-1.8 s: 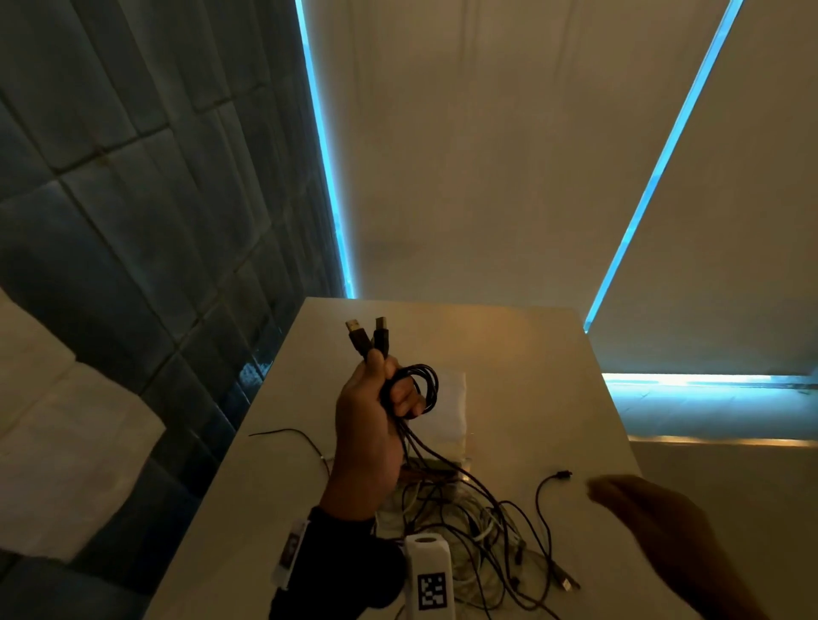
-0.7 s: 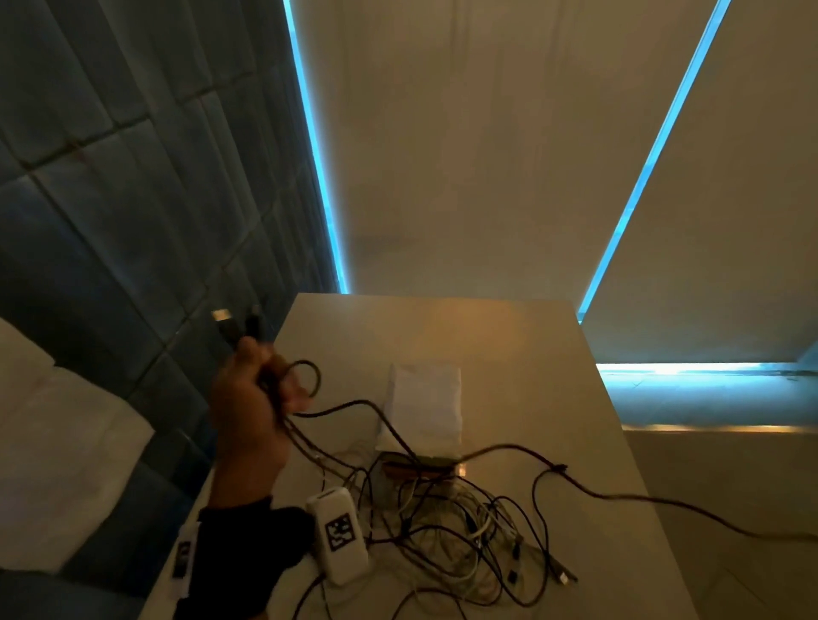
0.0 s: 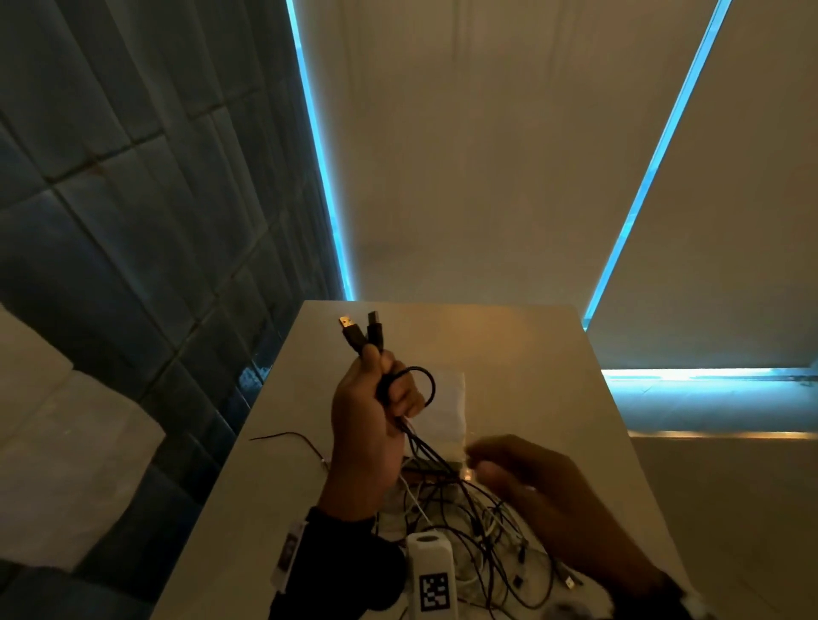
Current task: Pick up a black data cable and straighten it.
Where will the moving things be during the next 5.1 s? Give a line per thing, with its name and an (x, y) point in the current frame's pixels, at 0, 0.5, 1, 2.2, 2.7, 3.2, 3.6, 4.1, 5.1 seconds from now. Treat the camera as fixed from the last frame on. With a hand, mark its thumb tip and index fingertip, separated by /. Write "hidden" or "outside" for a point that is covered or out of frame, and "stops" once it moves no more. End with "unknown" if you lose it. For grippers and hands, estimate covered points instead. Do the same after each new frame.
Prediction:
bunch of black and white data cables: hidden (355, 408) (430, 398) (369, 403) (386, 408) (405, 386) (395, 403) (387, 400) (374, 399)
black data cable with small plug: (543, 510) (543, 510) hidden (543, 500) (504, 407) (427, 403) (427, 421) (427, 434) (406, 391)

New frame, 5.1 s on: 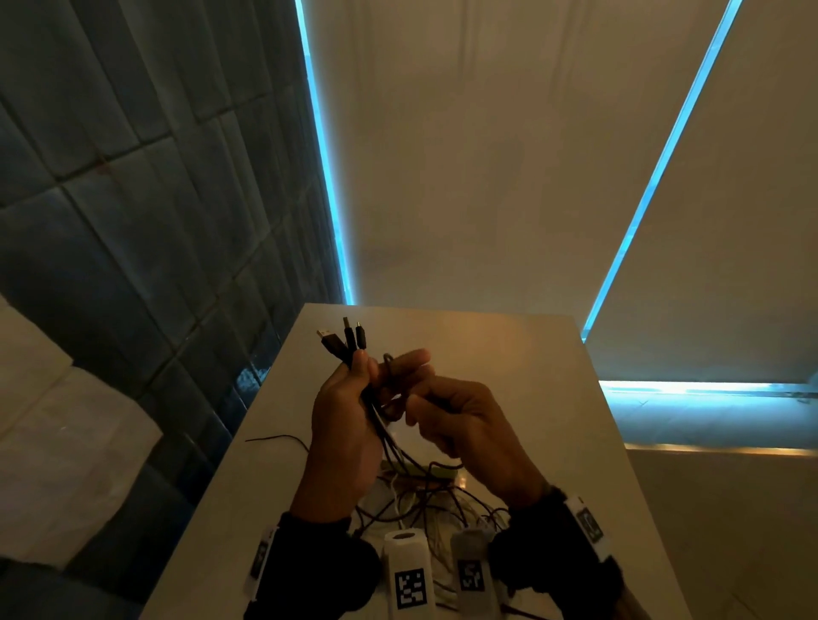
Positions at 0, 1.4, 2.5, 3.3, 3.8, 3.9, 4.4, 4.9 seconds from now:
bunch of black and white data cables: (371, 403) (359, 407) (355, 406) (351, 407) (358, 399) (358, 401) (359, 393) (357, 403)
black data cable with small plug: (403, 396) (420, 439) (401, 430) (409, 449) (418, 350) (407, 355) (394, 421) (407, 433)
left hand: (360, 350)/(378, 377) (357, 348)/(368, 373) (346, 345)/(359, 375) (344, 341)/(355, 374) (351, 345)/(367, 369) (348, 348)/(365, 368) (343, 339)/(361, 362) (351, 340)/(366, 374)
right hand: (409, 399)/(412, 424) (451, 452)/(453, 474) (413, 437)/(421, 461) (430, 469)/(445, 495) (439, 381)/(434, 407) (428, 380)/(426, 410) (401, 425)/(407, 456) (424, 448)/(428, 466)

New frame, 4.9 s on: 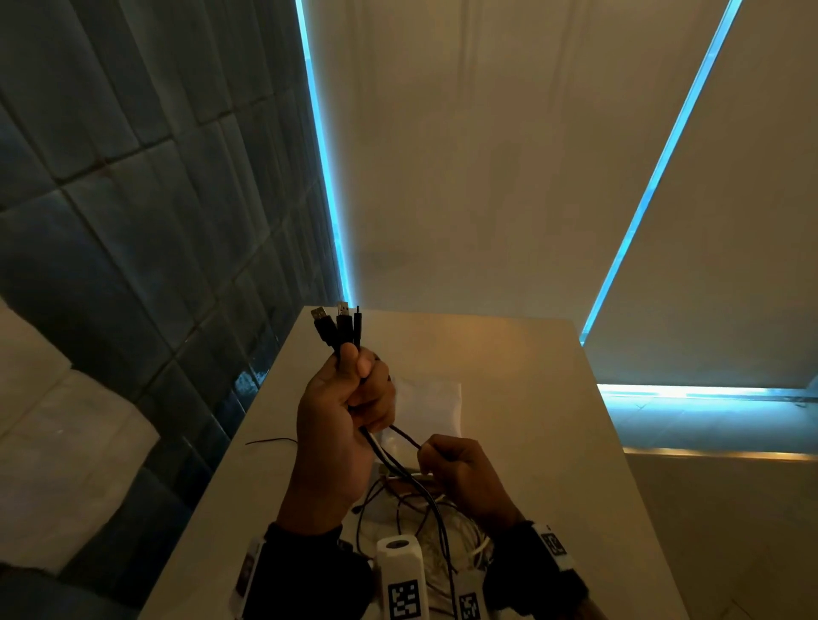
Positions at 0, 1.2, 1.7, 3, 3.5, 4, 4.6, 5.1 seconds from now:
bunch of black and white data cables: (357, 407) (359, 402) (358, 405) hidden hidden hidden (360, 413) (333, 403)
black data cable with small plug: (406, 437) (393, 393) (406, 388) hidden hidden hidden (470, 388) (538, 493)
right hand: (424, 452)/(427, 470) (405, 390)/(408, 430) (394, 416)/(403, 446) unknown

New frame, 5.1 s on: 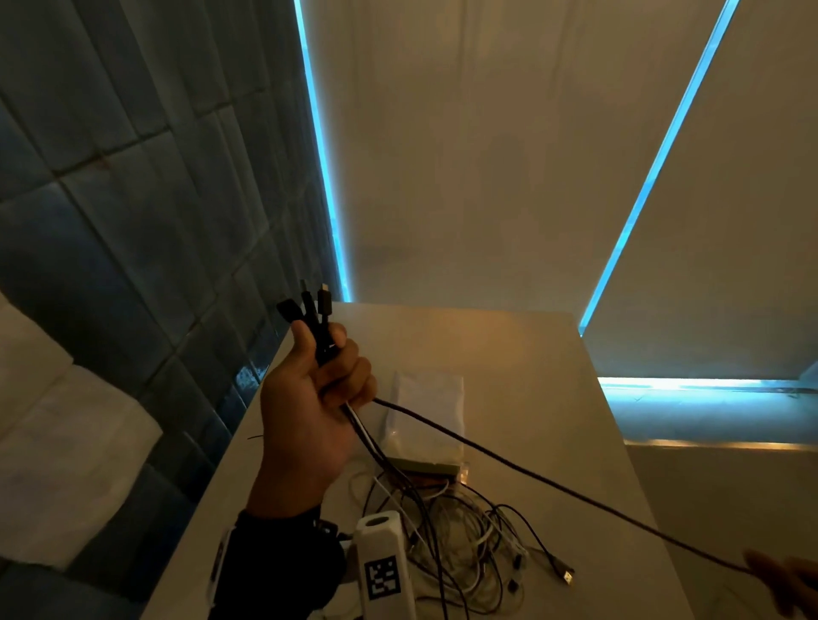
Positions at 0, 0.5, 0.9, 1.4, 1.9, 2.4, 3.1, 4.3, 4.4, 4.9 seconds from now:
bunch of black and white data cables: (343, 396) (461, 396) (423, 423) (387, 416) (395, 405) (387, 404) (424, 382) (401, 404) (399, 409) (386, 406)
black data cable with small plug: (550, 483) (477, 449) (480, 460) hidden hidden hidden hidden hidden hidden hidden
black data cable with large USB plug: (525, 523) (525, 523) (525, 523) (525, 523) (538, 526) (537, 505) (484, 445) (436, 407) (434, 412) (432, 424)
left hand: (304, 321)/(344, 345) (446, 346)/(468, 380) (392, 338)/(405, 366) (360, 330)/(372, 355) (363, 324)/(377, 348) (360, 326)/(374, 352) (443, 359)/(452, 367) (391, 342)/(409, 366) (391, 346)/(407, 368) (376, 338)/(393, 361)

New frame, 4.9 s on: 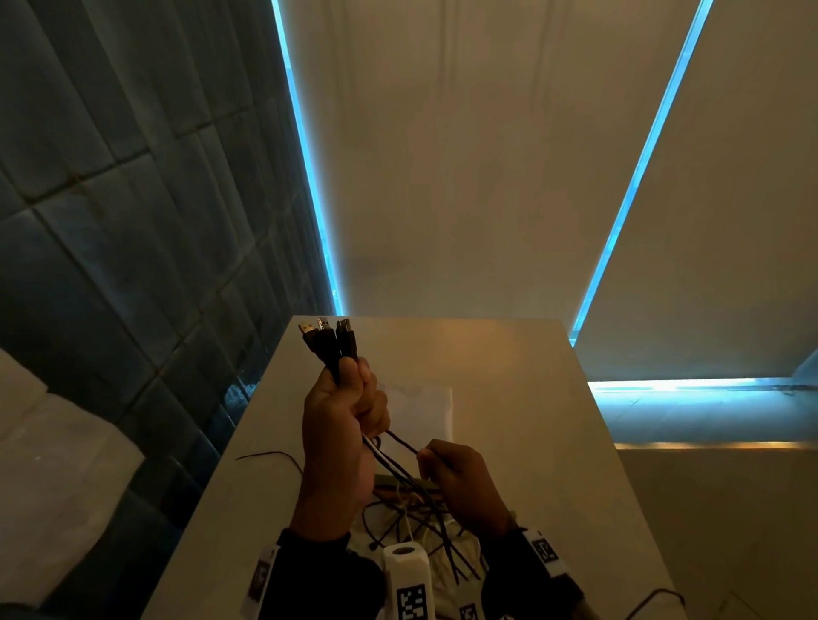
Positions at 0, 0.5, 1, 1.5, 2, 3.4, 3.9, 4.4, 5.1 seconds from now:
bunch of black and white data cables: (362, 427) (362, 416) (362, 413) (361, 426) (354, 424) (352, 411) (346, 411) (344, 408) (373, 415)
black data cable with large USB plug: (405, 445) (418, 394) (404, 415) (403, 439) (405, 443) (394, 432) (395, 440) (405, 428) (398, 409)
left hand: (350, 358)/(368, 381) (349, 360)/(367, 383) (347, 354)/(363, 374) (354, 361)/(371, 389) (341, 355)/(359, 381) (336, 350)/(356, 378) (332, 353)/(350, 381) (331, 352)/(349, 379) (362, 359)/(388, 376)
right hand: (423, 450)/(430, 477) (439, 404)/(434, 424) (402, 428)/(410, 456) (406, 438)/(412, 465) (419, 454)/(428, 480) (398, 437)/(406, 466) (404, 453)/(409, 480) (421, 449)/(419, 471) (403, 413)/(400, 436)

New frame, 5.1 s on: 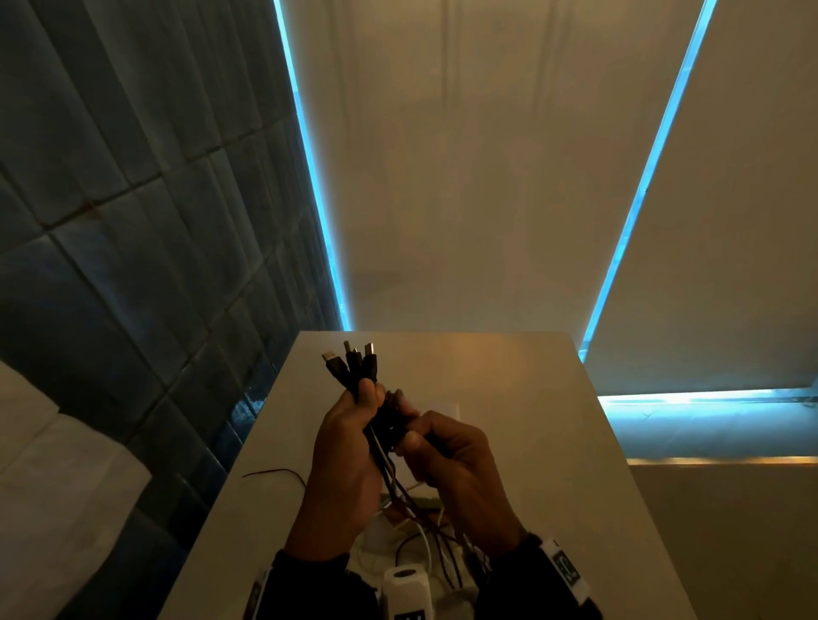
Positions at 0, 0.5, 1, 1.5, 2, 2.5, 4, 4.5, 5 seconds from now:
bunch of black and white data cables: (377, 435) (352, 427) (346, 434) (369, 437) (370, 433) (361, 433) (315, 440) hidden hidden
black data cable with large USB plug: (400, 432) (407, 448) (410, 462) (413, 434) (408, 442) (404, 453) (475, 441) hidden hidden
left hand: (367, 378)/(392, 395) (332, 372)/(348, 397) (330, 371)/(346, 399) (359, 383)/(379, 399) (359, 378)/(374, 400) (347, 380)/(363, 402) (305, 392)/(319, 408) unknown
right hand: (407, 432)/(404, 456) (425, 452)/(427, 484) (436, 474)/(437, 502) (422, 415)/(419, 434) (414, 443)/(417, 476) (413, 455)/(417, 485) (578, 434)/(592, 466) unknown

